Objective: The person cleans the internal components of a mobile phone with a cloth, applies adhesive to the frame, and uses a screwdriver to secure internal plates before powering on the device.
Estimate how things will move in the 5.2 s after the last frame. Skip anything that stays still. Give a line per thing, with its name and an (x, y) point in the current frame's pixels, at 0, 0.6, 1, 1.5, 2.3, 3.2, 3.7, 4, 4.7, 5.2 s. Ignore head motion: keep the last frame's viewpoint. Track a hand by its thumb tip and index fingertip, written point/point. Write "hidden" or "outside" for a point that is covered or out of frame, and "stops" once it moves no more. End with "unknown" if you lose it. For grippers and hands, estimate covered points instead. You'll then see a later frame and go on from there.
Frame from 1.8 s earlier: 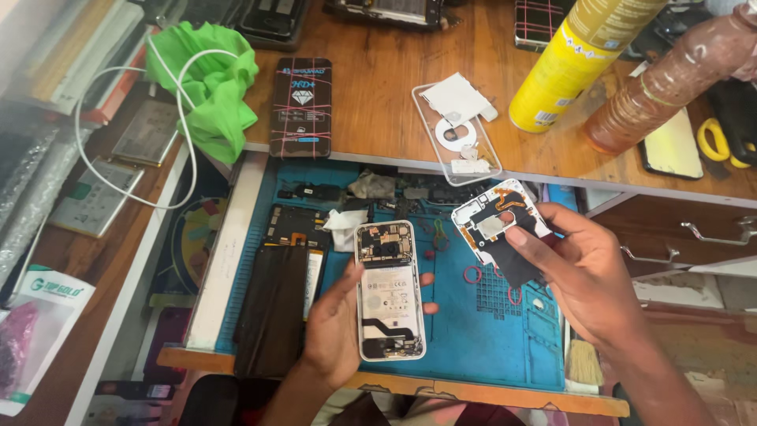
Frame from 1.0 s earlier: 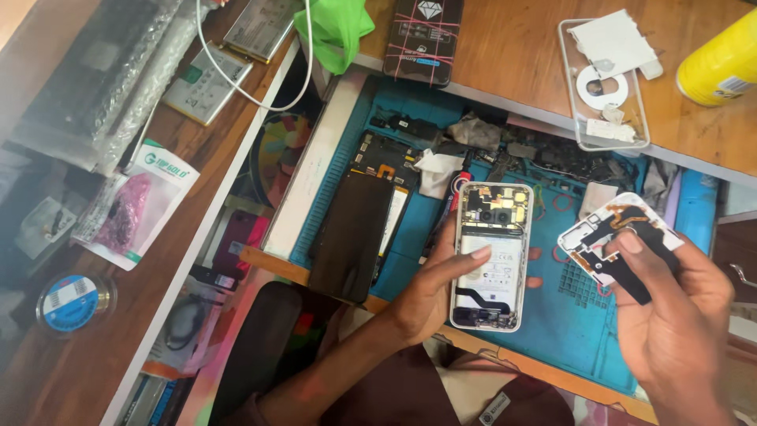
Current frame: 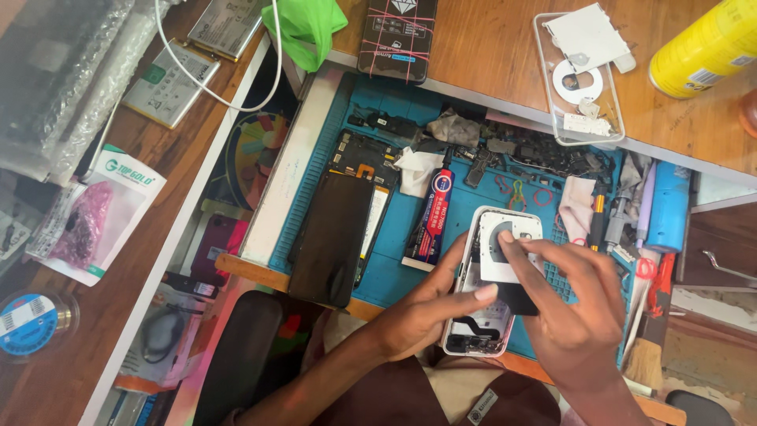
opened white smartphone: (488, 286) (482, 282) (481, 281) (480, 282) (478, 284) (464, 294) (482, 293) (480, 296) (472, 289) (473, 295)
white motherboard cover with black flap: (509, 251) (497, 245) (494, 243) (496, 241) (566, 225) (552, 218) (541, 213) (492, 251) (482, 249) (485, 259)
left hand: (486, 289)/(493, 229) (457, 257)/(478, 225) (451, 254)/(478, 225) (438, 242)/(478, 230) (470, 267)/(486, 224) (481, 265)/(485, 247) (484, 272)/(488, 219) (451, 239)/(491, 221) (448, 243)/(469, 217) (462, 248)/(493, 236)
right hand: (522, 274)/(505, 234) (493, 296)/(493, 237) (498, 288)/(493, 234) (500, 280)/(502, 258) (600, 241)/(614, 233) (576, 235)/(574, 213) (575, 251)/(591, 239) (498, 324)/(500, 276) (499, 298)/(483, 270) (528, 250)/(510, 233)

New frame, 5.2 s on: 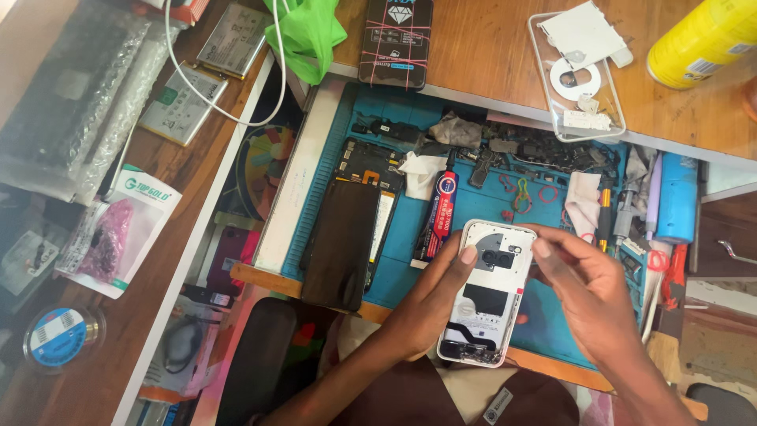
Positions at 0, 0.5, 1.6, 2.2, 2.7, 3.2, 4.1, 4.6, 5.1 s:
opened white smartphone: (486, 293) (483, 303) (499, 324) (503, 330) (495, 324) (486, 313) (477, 312) (476, 309) (470, 299)
white motherboard cover with black flap: (496, 257) (497, 270) (511, 294) (516, 299) (508, 286) (496, 280) (486, 268) (483, 266) (475, 258)
left hand: (471, 247)/(502, 235) (468, 243)/(501, 245) (491, 272)/(501, 281) (503, 292)/(501, 276) (486, 272)/(503, 263) (476, 273)/(482, 279) (462, 257)/(486, 258) (459, 255)/(483, 253) (451, 250)/(472, 251)
right hand: (539, 246)/(521, 231) (534, 260)/(527, 246) (507, 273)/(493, 261) (506, 272)/(495, 264) (530, 279)/(503, 251) (532, 269)/(518, 257) (528, 264)/(507, 248) (527, 262)/(505, 247) (508, 278)/(487, 250)

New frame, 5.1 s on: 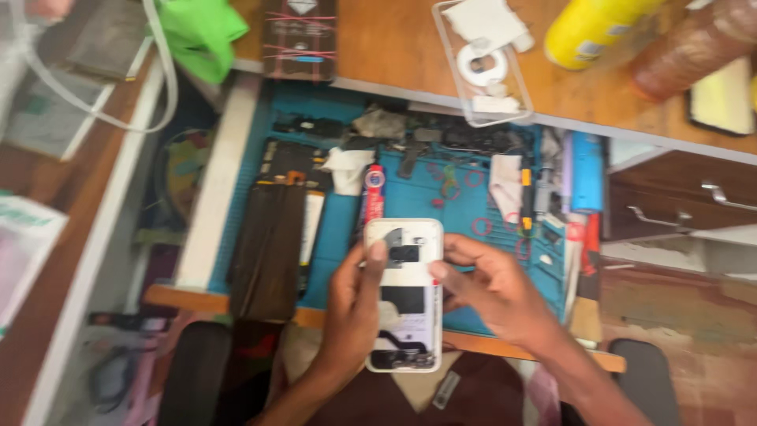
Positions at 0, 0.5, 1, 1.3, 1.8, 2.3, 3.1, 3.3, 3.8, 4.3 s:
opened white smartphone: (403, 296) (428, 291) (427, 287) (428, 284) (393, 296) (378, 282) (380, 278) (381, 277) (379, 261) (382, 255)
white motherboard cover with black flap: (405, 253) (426, 240) (425, 237) (428, 237) (404, 244) (382, 230) (385, 226) (385, 224) (380, 215) (381, 208)
white square card: (484, 22) (484, 22) (484, 22) (484, 22) (484, 22) (484, 22) outside outside outside (578, 45)
left hand: (378, 249)/(402, 246) (396, 266)/(416, 245) (397, 265)/(419, 247) (391, 264)/(414, 245) (372, 264)/(404, 237) (358, 246)/(387, 210) (364, 241)/(389, 208) (365, 241)/(387, 205) (362, 242)/(383, 209) (365, 239)/(387, 204)
right hand: (436, 270)/(418, 243) (460, 264)/(442, 225) (459, 268)/(445, 223) (463, 267)/(445, 223) (493, 219)/(467, 202) (521, 39)/(534, 6) outside outside outside (593, 43)/outside

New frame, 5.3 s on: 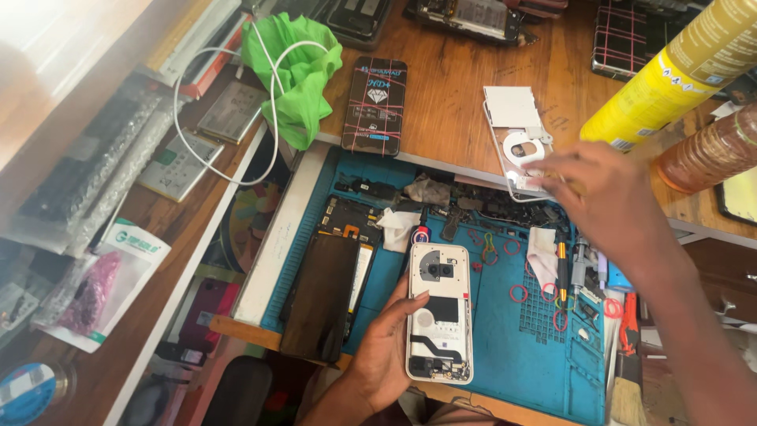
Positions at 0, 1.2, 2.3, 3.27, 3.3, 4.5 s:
small white bottom cover plate: (531, 185) (524, 185) (517, 172) (533, 170) (533, 171) (590, 185)
right hand: (542, 180)/(538, 158) (540, 204)/(544, 188) (534, 185)/(529, 161) (526, 163)/(525, 148) (525, 164)/(525, 149) (603, 178)/(606, 180)

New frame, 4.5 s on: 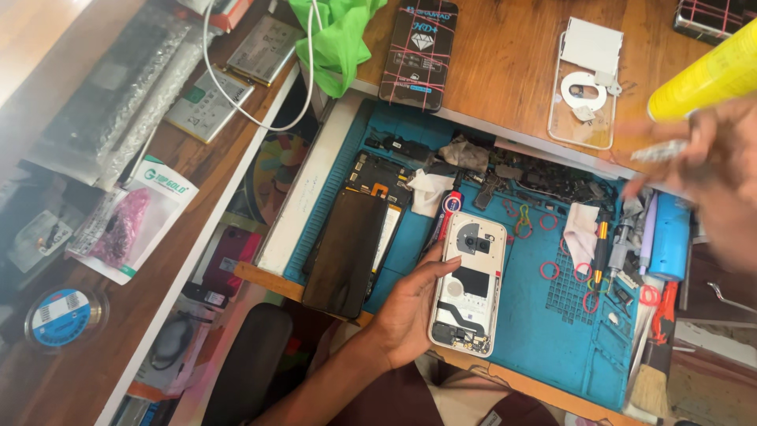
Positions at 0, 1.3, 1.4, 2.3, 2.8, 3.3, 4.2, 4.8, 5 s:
opened white smartphone: (467, 284) (472, 266) stops
white motherboard cover with black flap: (475, 244) (470, 228) (471, 229) (467, 226) (472, 229) (473, 229) (477, 231) (471, 235) (470, 233)
small white bottom cover plate: (659, 151) (492, 325) (490, 327) (490, 329) (490, 333) stops
left hand: (452, 261)/(471, 237) (446, 307)/(456, 223) (444, 308)/(455, 225) (468, 335)/(452, 216) (468, 333)/(455, 219) (473, 335)/(453, 221) (491, 337)/(454, 215) (492, 329)/(437, 213) (492, 330)/(443, 215)
right hand: (678, 143)/(680, 147) (508, 336)/(506, 304) (509, 336)/(502, 305) (511, 340)/(504, 306) (518, 333)/(510, 299) (513, 333)/(507, 296) (518, 334)/(515, 294) (512, 337)/(506, 305) (506, 337)/(501, 300)

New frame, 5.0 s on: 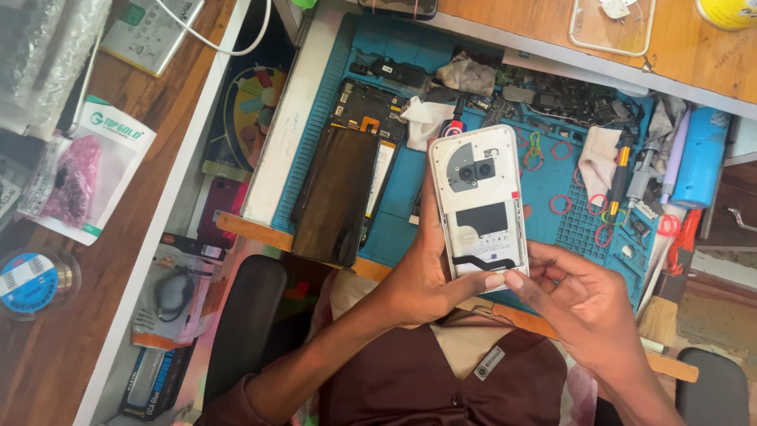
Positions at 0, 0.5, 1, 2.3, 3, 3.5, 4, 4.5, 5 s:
opened white smartphone: (479, 211) (480, 202) (471, 204) (480, 213) (529, 229) (537, 225) (531, 216) (532, 206) (532, 206)
white motherboard cover with black flap: (474, 170) (460, 163) (445, 164) (464, 173) (527, 184) (544, 187) (538, 176) (538, 169) (538, 169)
small white bottom cover plate: (502, 280) (524, 267) (522, 261) (520, 279) (536, 294) (532, 284) (531, 271) (531, 263) (531, 263)
left hand: (500, 279)/(442, 151) (499, 276)/(450, 170) (500, 275)/(450, 169) (507, 282)/(479, 202) (534, 283)/(514, 187) (521, 274)/(516, 162) (523, 262)/(496, 174) (531, 259)/(530, 179) (512, 243)/(525, 184)
right hand: (514, 283)/(508, 244) (551, 275)/(541, 236) (543, 273)/(534, 230) (539, 271)/(540, 244) (542, 289)/(539, 271) (536, 281)/(538, 277) (540, 268)/(539, 254) (558, 260)/(553, 253) (622, 171)/(642, 157)

